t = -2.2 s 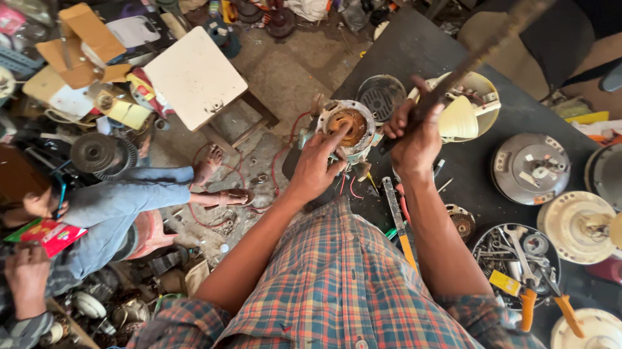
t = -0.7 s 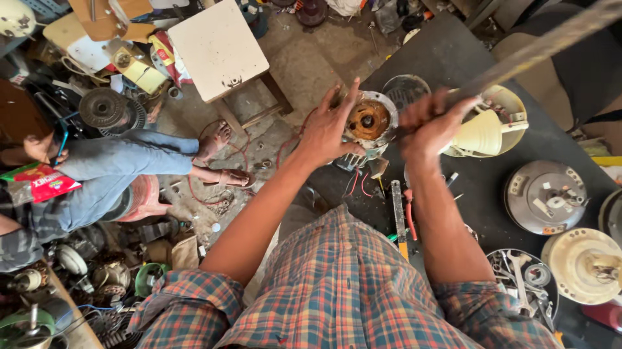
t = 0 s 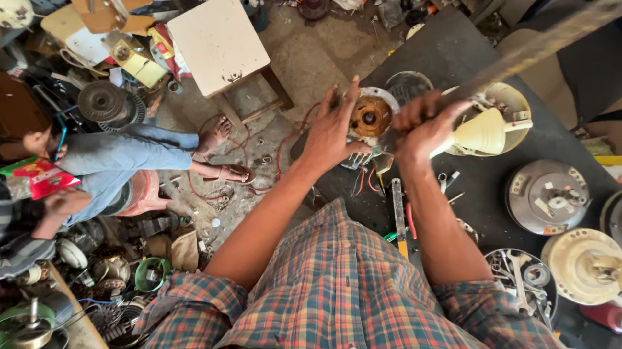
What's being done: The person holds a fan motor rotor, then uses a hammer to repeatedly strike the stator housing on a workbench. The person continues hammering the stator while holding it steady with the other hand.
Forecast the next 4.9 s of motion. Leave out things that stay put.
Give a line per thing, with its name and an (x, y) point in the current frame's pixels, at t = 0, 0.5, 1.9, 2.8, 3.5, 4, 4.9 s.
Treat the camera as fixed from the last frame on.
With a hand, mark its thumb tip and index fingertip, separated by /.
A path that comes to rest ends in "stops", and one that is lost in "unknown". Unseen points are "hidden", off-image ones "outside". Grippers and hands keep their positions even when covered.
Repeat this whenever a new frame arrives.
long rusty flat metal bar: (505, 68) (499, 64) (498, 57) (488, 52) (500, 52) (504, 65) (518, 127)
left hand: (371, 157)/(353, 82) (370, 155)/(350, 84) (375, 154)/(344, 88) (375, 154)/(346, 89) (372, 153)/(346, 88) (373, 154)/(343, 89) (374, 147)/(367, 104)
right hand: (480, 104)/(433, 115) (477, 101)/(431, 111) (470, 94)/(425, 106) (477, 82)/(434, 90) (486, 79)/(441, 99) (472, 99)/(430, 111) (496, 154)/(455, 162)

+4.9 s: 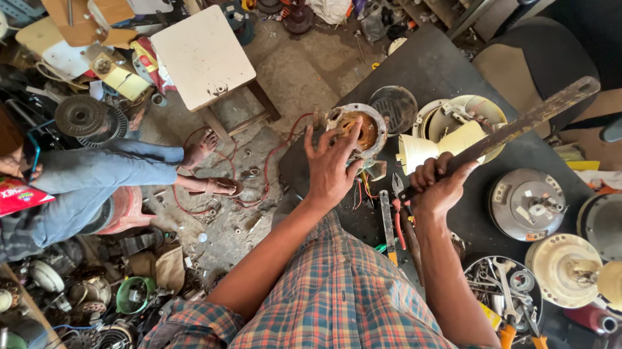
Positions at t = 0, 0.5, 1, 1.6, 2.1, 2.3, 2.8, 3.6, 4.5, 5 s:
long rusty flat metal bar: (501, 138) (515, 129) (512, 126) (517, 128) (535, 131) (514, 133) (522, 158) (550, 180) stops
motor housing with rusty centre: (357, 133) (362, 135) (364, 134) (368, 134) (373, 149) (371, 162) (382, 173) (388, 176) stops
left hand: (365, 159)/(357, 119) (355, 162)/(355, 117) (376, 167)/(378, 126) (371, 163)/(389, 127) (339, 189)/(364, 159) (344, 199)/(351, 136) (366, 205)/(366, 130) stops
right hand: (482, 163)/(443, 172) (490, 164)/(450, 170) (486, 162)/(446, 171) (488, 165)/(447, 173) (497, 170)/(449, 171) (499, 159)/(450, 162) (500, 184)/(454, 182) (518, 198)/(469, 195) (508, 196)/(465, 193) (503, 197)/(464, 197)

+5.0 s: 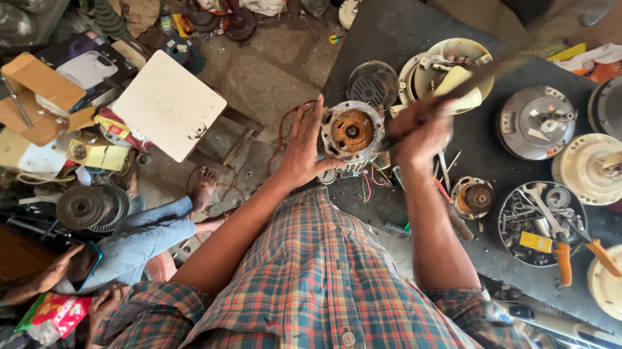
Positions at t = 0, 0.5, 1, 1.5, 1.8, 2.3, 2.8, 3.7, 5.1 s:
long rusty flat metal bar: (488, 73) (479, 60) (465, 62) (464, 59) (467, 62) (475, 64) (475, 61) (498, 75) (477, 63)
right hand: (454, 106)/(424, 121) (450, 99)/(418, 115) (444, 98)/(414, 120) (438, 99)/(409, 119) (438, 97)/(410, 115) (448, 96)/(417, 115) (445, 98)/(416, 116) (456, 103)/(424, 120) (440, 100)/(410, 120)

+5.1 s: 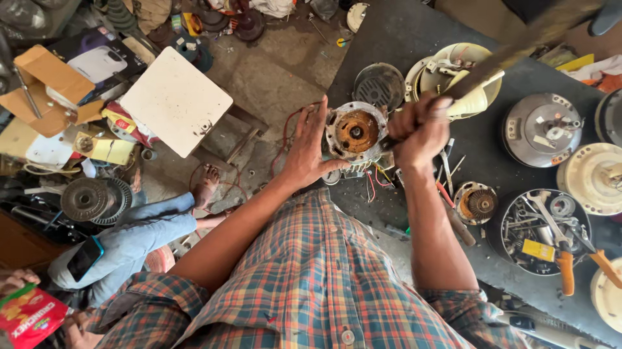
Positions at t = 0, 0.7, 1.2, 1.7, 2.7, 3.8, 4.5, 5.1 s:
long rusty flat metal bar: (491, 66) (499, 71) (497, 72) (490, 69) (493, 81) (492, 86) (504, 87) (496, 78)

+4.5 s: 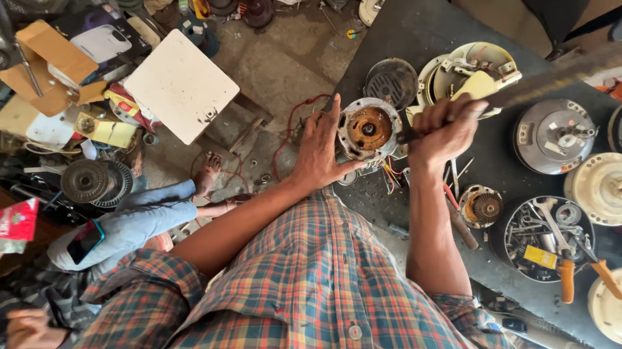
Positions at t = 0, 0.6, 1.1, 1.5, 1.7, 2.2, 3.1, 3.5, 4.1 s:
long rusty flat metal bar: (520, 93) (512, 84) (518, 94) (510, 91) (504, 94) (515, 105) (505, 78) (512, 100) (502, 90)

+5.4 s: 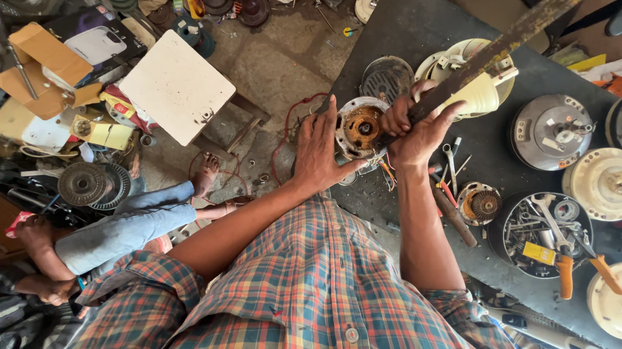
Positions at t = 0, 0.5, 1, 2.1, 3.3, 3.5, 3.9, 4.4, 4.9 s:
long rusty flat metal bar: (476, 65) (488, 73) (499, 79) (489, 72) (494, 73) (511, 87) (505, 92) (504, 96) (506, 107)
right hand: (466, 110)/(416, 100) (464, 109)/(420, 118) (475, 94)/(443, 113) (458, 100)/(428, 115) (458, 96)/(430, 111) (480, 102)/(447, 114) (469, 110)/(438, 122) (461, 115)/(432, 126) (466, 120)/(435, 128)

